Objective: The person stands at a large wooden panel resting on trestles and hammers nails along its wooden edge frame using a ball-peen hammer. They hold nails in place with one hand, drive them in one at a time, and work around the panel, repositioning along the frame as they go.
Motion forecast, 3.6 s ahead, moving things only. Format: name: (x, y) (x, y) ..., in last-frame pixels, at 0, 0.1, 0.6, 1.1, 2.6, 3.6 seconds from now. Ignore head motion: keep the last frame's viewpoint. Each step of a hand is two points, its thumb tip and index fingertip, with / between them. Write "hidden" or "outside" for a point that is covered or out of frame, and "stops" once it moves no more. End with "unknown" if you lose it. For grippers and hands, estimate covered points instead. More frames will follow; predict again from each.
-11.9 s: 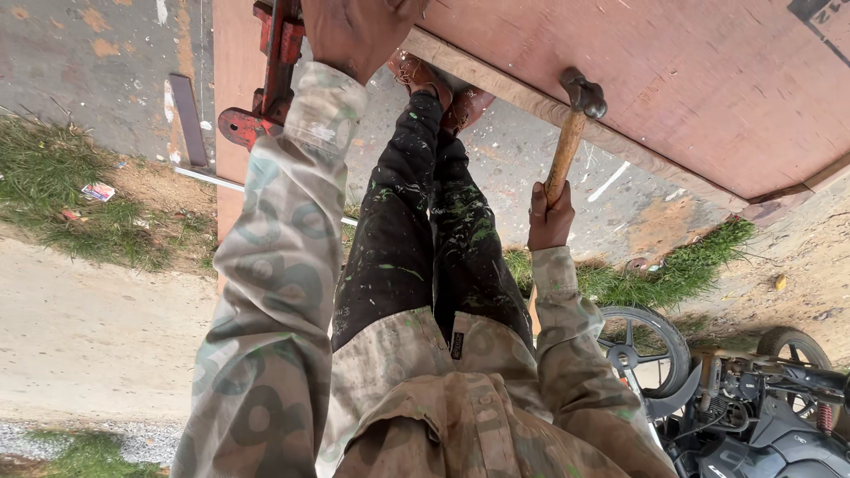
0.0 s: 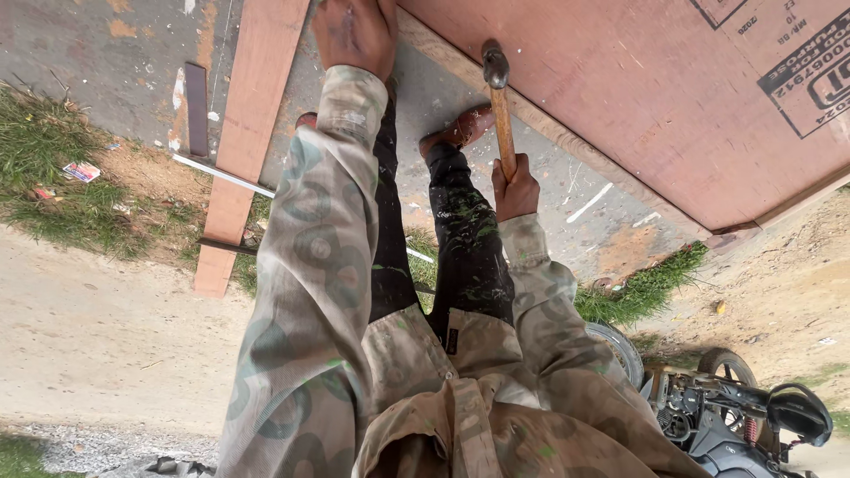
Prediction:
ball-peen hammer with wooden handle: (501, 109) (506, 112) (497, 136) (509, 125) (490, 187) (295, 12)
left hand: outside outside (397, 10)/(390, 31) (250, 49)/(254, 73) outside outside
right hand: (495, 161)/(506, 164) (501, 163)/(513, 167) (480, 166)/(489, 175) (465, 159)/(466, 165) (409, 177)/(413, 173) (286, 100)/(316, 80)

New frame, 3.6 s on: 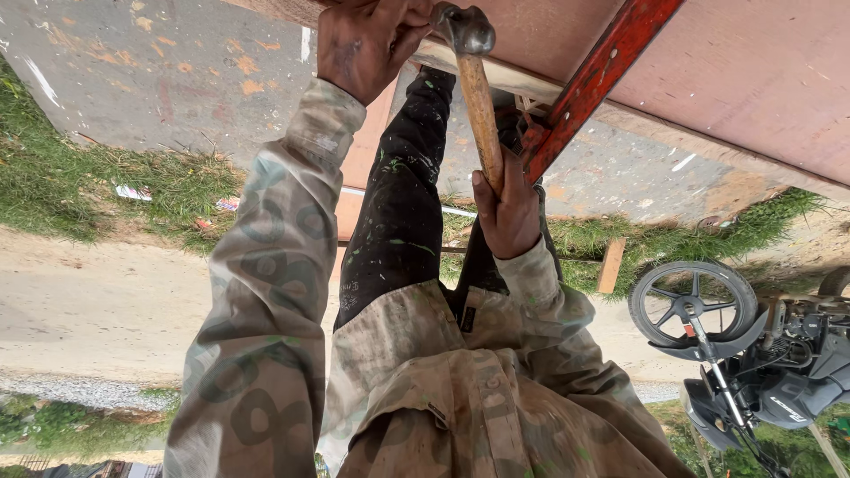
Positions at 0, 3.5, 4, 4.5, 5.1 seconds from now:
ball-peen hammer with wooden handle: (475, 93) (498, 65) (500, 62) (491, 38) (468, 54)
right hand: (477, 174)/(495, 146) (468, 136)/(480, 138) (476, 132)/(492, 136) (454, 114)/(466, 119) (427, 106)/(432, 111)

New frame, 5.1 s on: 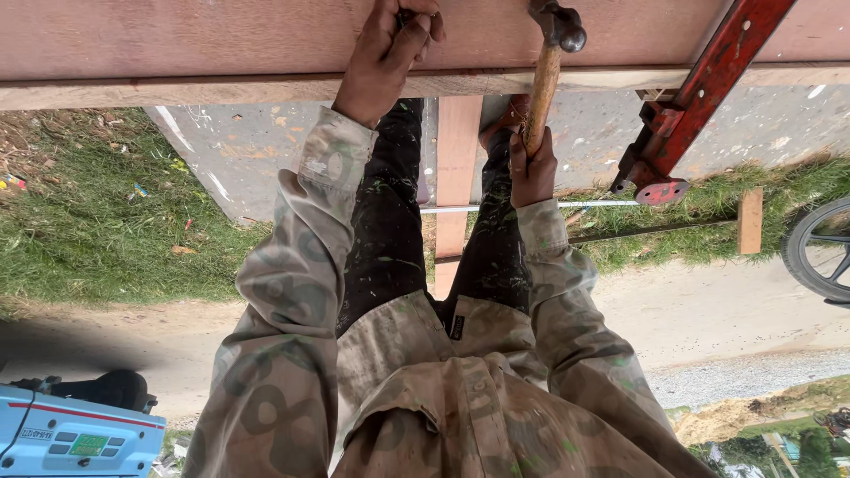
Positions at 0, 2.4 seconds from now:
ball-peen hammer with wooden handle: (545, 80) (566, 156)
left hand: (424, 19)/(429, 15) (357, 48)/(368, 36)
right hand: (515, 136)/(520, 138) (536, 215)/(547, 215)

